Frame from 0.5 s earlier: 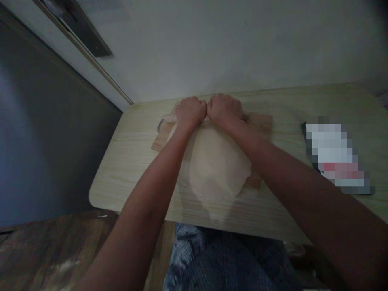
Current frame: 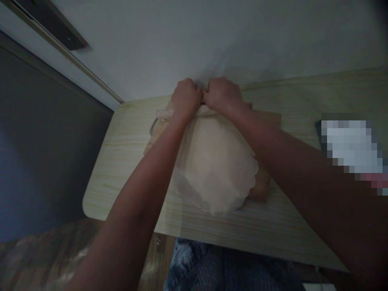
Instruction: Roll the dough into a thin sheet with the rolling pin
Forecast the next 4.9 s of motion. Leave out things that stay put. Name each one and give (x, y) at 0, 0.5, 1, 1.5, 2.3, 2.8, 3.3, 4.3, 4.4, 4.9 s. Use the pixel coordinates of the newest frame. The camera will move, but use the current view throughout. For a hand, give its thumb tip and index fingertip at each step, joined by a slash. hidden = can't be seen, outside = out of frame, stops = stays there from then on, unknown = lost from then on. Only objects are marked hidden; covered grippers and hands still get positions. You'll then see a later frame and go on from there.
wooden rolling pin: (204, 110) (202, 115) (203, 125) (203, 128) (203, 121) (203, 116) (203, 118) (203, 125) stops
left hand: (195, 88)/(194, 89) (195, 95)/(192, 99) (197, 119)/(193, 120) (196, 125)/(193, 122) (197, 108)/(195, 112) (195, 99)/(194, 105) (196, 101)/(193, 106) (197, 117)/(194, 120) stops
right hand: (202, 91)/(207, 93) (206, 96)/(208, 103) (207, 123)/(207, 122) (207, 130)/(205, 125) (204, 109)/(208, 112) (204, 100)/(209, 105) (204, 103)/(208, 109) (205, 121)/(206, 122) stops

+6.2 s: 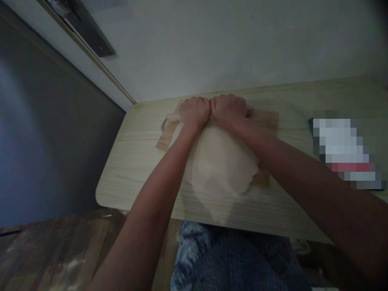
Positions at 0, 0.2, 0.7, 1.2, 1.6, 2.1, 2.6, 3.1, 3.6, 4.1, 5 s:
left hand: (205, 99)/(201, 105) (204, 96)/(201, 102) (205, 94)/(200, 100) (207, 102)/(202, 108) (208, 108)/(203, 114) (208, 108)/(203, 113) (209, 107)/(204, 112) (209, 103)/(204, 109) (210, 100)/(203, 105) stops
right hand: (212, 100)/(215, 106) (210, 96)/(215, 102) (210, 93)/(215, 101) (212, 101)/(214, 107) (214, 110)/(216, 114) (215, 111)/(215, 114) (215, 109)/(215, 113) (214, 102)/(215, 108) (213, 99)/(216, 106) (214, 99)/(216, 106) (216, 100)/(214, 106)

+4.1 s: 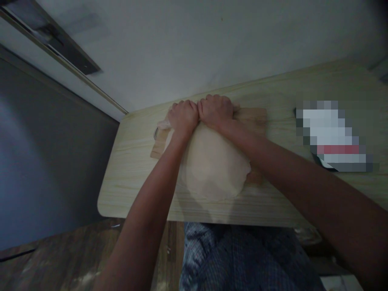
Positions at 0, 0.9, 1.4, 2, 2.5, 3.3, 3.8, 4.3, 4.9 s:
wooden rolling pin: (198, 116) (197, 116) (198, 117) (201, 128) (200, 123) (198, 111) (198, 107) (198, 108) (197, 118)
left hand: (192, 102)/(190, 108) (193, 101)/(193, 107) (196, 104)/(191, 110) (194, 123)/(190, 124) (193, 114)/(189, 117) (189, 96)/(186, 100) (185, 91)/(186, 92) (186, 92)/(186, 93) (189, 108)/(188, 112)
right hand: (198, 102)/(203, 107) (201, 102)/(201, 107) (198, 100)/(201, 106) (202, 125)/(204, 124) (201, 114)/(203, 113) (194, 92)/(202, 98) (189, 90)/(195, 94) (191, 90)/(197, 96) (199, 107)/(202, 110)

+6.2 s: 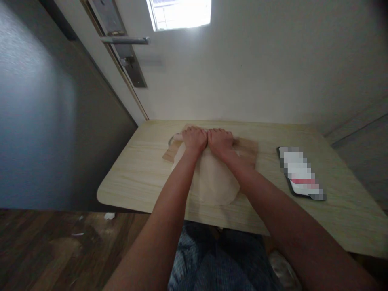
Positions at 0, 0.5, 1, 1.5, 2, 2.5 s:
left hand: (204, 130)/(199, 133) (203, 120)/(199, 123) (202, 120)/(198, 124) (203, 130)/(198, 133) (203, 139)/(196, 140) (202, 129)/(199, 133)
right hand: (210, 133)/(210, 136) (210, 121)/(211, 125) (210, 121)/(211, 127) (209, 132)/(210, 135) (209, 141)/(211, 143) (209, 131)/(210, 136)

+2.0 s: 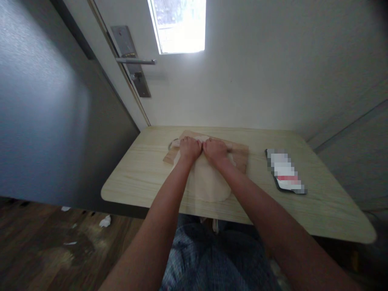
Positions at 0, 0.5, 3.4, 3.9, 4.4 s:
wooden rolling pin: (202, 146) (202, 142) (203, 136) (201, 138) (199, 144)
left hand: (200, 141)/(193, 143) (199, 133)/(197, 137) (198, 125)/(194, 130) (197, 127)/(194, 131) (196, 137)/(191, 138)
right hand: (205, 143)/(207, 146) (206, 135)/(207, 140) (205, 127)/(207, 132) (205, 129)/(207, 132) (202, 138)/(204, 140)

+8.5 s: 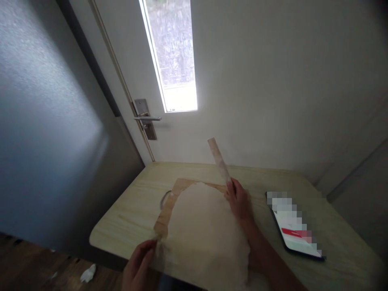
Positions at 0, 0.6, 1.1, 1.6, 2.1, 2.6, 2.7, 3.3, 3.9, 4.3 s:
wooden rolling pin: (222, 168) (222, 167) (225, 166) (227, 164) (234, 164) stops
flat sheet of dough: (205, 233) (205, 232) (205, 233) (183, 211) (200, 210) (212, 234) (213, 235) (191, 223) (192, 220) (193, 220)
left hand: (153, 248)/(156, 244) (169, 244)/(167, 232) (185, 232)/(184, 225) (181, 188)/(181, 190) (209, 236)/(230, 224) (194, 256)/(214, 242) (196, 249)/(213, 239) (167, 229)/(184, 209) (233, 259)/(231, 216) (243, 254)/(241, 216)
right hand: (228, 184)/(225, 183) (229, 184)/(225, 183) (231, 184)/(227, 182) (233, 182)/(228, 181) (237, 181)/(231, 180) stops

